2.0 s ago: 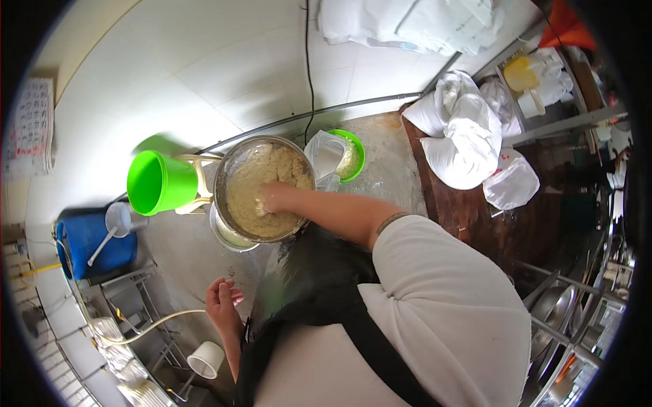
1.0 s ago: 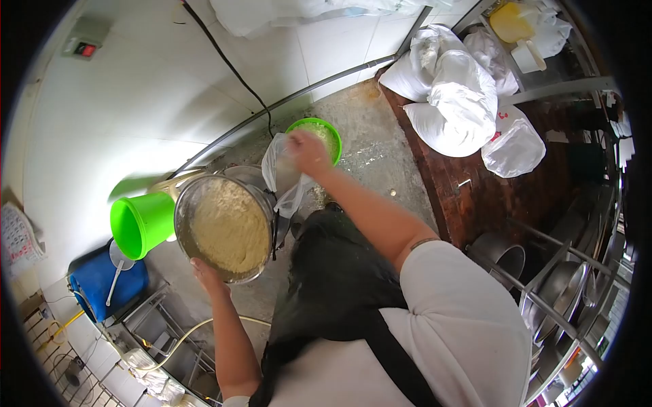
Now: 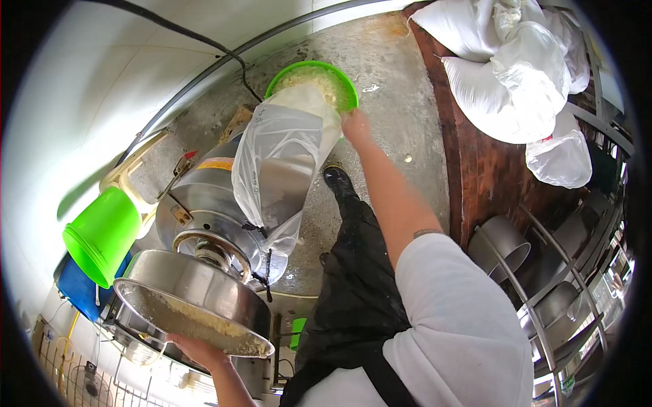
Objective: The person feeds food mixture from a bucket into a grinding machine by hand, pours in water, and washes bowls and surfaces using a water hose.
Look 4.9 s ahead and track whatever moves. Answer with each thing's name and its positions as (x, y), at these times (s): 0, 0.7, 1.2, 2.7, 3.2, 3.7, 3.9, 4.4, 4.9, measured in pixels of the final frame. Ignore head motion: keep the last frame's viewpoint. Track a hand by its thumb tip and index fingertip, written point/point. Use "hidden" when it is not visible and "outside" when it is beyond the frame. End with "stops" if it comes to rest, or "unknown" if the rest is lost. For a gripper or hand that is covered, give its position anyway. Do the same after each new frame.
pale yellow water hose: (295, 296) (295, 296) (295, 296) (295, 296) (295, 296) (295, 296) (295, 296) (295, 296) (315, 348)
handful of ground food pulp: hidden (326, 92) (340, 178) (190, 300) hidden hidden hidden hidden hidden
left hand: (164, 338)/(175, 324) (166, 339)/(175, 325) (177, 322)/(176, 316) outside/(228, 398) outside/(270, 406) (297, 406)/(299, 400) (322, 394)/(326, 389) (340, 391)/(346, 383) (329, 391)/(329, 384)
right hand: (342, 114)/(348, 113) (317, 109)/(316, 95) (314, 181)/(309, 177) (196, 312)/(171, 286) (226, 285)/(194, 261) (212, 265)/(207, 250) (172, 304)/(167, 288) (202, 370)/(198, 360) outside

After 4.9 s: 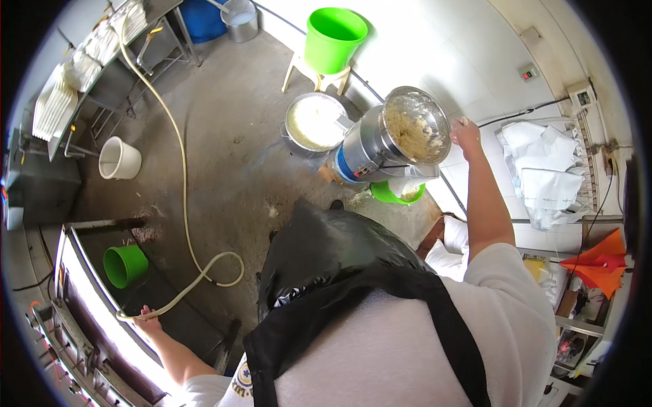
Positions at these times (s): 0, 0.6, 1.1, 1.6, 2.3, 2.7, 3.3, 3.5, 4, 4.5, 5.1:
pale yellow water hose: (196, 263) (285, 149) (325, 118) (327, 95) (274, 99) (302, 83) (322, 78) (322, 85) (318, 84) (327, 97) (304, 131)
left hand: (129, 316)/(136, 310) (221, 161)/(210, 156) (412, 98)/(398, 89) (440, 133)/(431, 131) (435, 93)/(428, 87) (432, 124)/(426, 123) (395, 140)/(388, 139) (369, 150)/(361, 150) (367, 153)/(357, 153) (320, 168)/(308, 172) (224, 285)/(219, 291)
right hand: (453, 121)/(452, 124) (414, 141)/(414, 137) (420, 137)/(420, 128) (422, 148)/(423, 138) (416, 134)/(416, 127) (408, 143)/(411, 138) (401, 145)/(399, 137) (418, 143)/(418, 134) (409, 139)/(409, 140) (539, 121)/(539, 121) (580, 100)/(582, 100)

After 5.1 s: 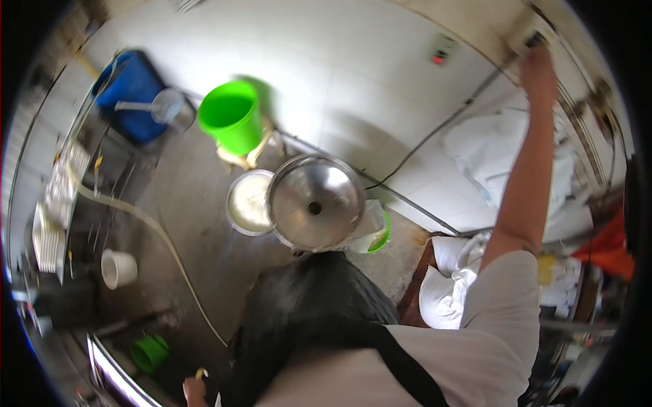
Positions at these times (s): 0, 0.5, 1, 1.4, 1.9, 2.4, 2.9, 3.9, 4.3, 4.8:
pale yellow water hose: (185, 277) (167, 324) (128, 340) (111, 345) (85, 288) (70, 254) (74, 213) (68, 147) (71, 142) (71, 139)
left hand: (198, 376)/(197, 380) (203, 370)/(207, 374) (158, 375)/(161, 373) (139, 374)/(145, 373) (102, 340)/(109, 345) (81, 306)/(88, 313) (71, 257)/(75, 260) (78, 143)/(80, 149) (74, 140)/(76, 145) (76, 126)/(79, 130)
right hand: (531, 50)/(535, 48) (264, 142)/(266, 137) (146, 318)/(147, 307) (142, 314)/(142, 317) (116, 304)/(119, 303) (103, 274)/(106, 273) (172, 192)/(177, 191) (140, 121)/(146, 120) (111, 104)/(114, 105) (77, 121)/(80, 121)

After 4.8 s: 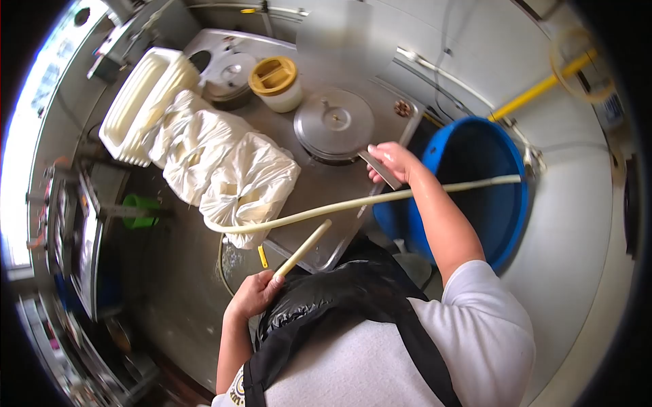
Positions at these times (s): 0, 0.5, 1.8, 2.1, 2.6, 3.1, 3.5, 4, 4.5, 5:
pale yellow water hose: (270, 225) (255, 231) (295, 226) (295, 229) (288, 226) (277, 224) (208, 236) (190, 339) (185, 384) (165, 351)
lidded metal pot with long handle: (334, 125) (332, 126) (366, 76) (366, 78) (333, 118) (331, 126) (335, 130) (335, 130) hidden hidden
left hand: (283, 278)/(275, 286) (308, 296)/(306, 308) (308, 261)/(305, 274) (306, 257)/(302, 270) (309, 264)/(305, 277) (302, 282)/(302, 294) (292, 310)/(295, 316) (245, 362)/(256, 360) (228, 400)/(242, 399) (215, 402)/(228, 404)
right hand: (370, 147)/(370, 157) (357, 154)/(356, 160) (403, 106)/(397, 112) (402, 109)/(396, 115) (367, 144)/(366, 151) (363, 151)/(360, 158) (369, 144)/(372, 142) (235, 281)/(237, 280) (204, 335)/(206, 334) (179, 308)/(183, 303)

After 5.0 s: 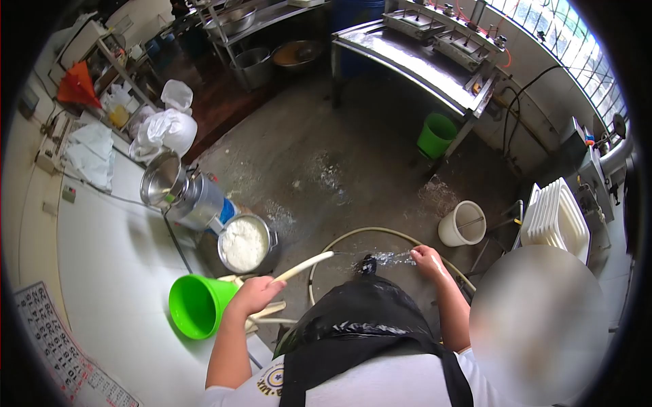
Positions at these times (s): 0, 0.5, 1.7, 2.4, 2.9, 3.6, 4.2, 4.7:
pale yellow water hose: (377, 229) (367, 176) (312, 36) (301, 16) (286, 25) (283, 11) (265, 7) (291, 9)
left hand: (283, 284)/(272, 292) (332, 190)/(323, 211) (303, 41)/(298, 47) (292, 33)/(287, 32) (264, 39)/(262, 43) (253, 22)/(255, 22) (260, 19)/(259, 23) (238, 16)/(240, 27)
right hand: (412, 252)/(413, 253) (406, 174)/(404, 181) (336, 46)/(338, 51) outside/(326, 0) (288, 13)/(284, 8) (268, 12)/(263, 11) (268, 7)/(264, 7) (282, 6)/(282, 5)

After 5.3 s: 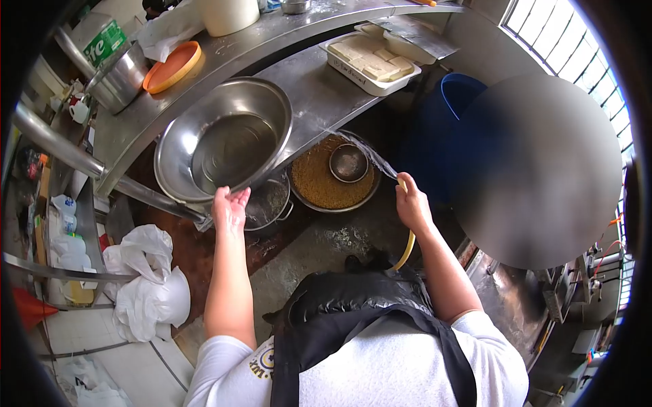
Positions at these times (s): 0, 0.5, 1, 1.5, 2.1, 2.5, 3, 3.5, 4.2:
pale yellow water hose: (410, 247) (415, 239) (428, 226) (420, 240) (401, 263) (413, 267) (418, 250) (384, 246) (353, 274)
large steel basin: (224, 141) (283, 183) (326, 214) (329, 216) (313, 228) (283, 193) (262, 197) stops
left hand: (227, 185)/(230, 188) (250, 247)/(251, 243) (278, 263)/(284, 263) (285, 264)/(298, 263) (279, 264)/(275, 267) (259, 210)/(260, 209) (265, 242)/(272, 251) (258, 268)/(263, 273) (289, 254)/(290, 259)
right hand: (398, 189)/(399, 177) (415, 169)/(417, 157) (415, 154)/(413, 144) (391, 172)/(385, 159) (377, 199)/(370, 186) (405, 195)/(403, 182) (428, 170)/(430, 160) (344, 177)/(341, 166) (312, 211)/(308, 198)

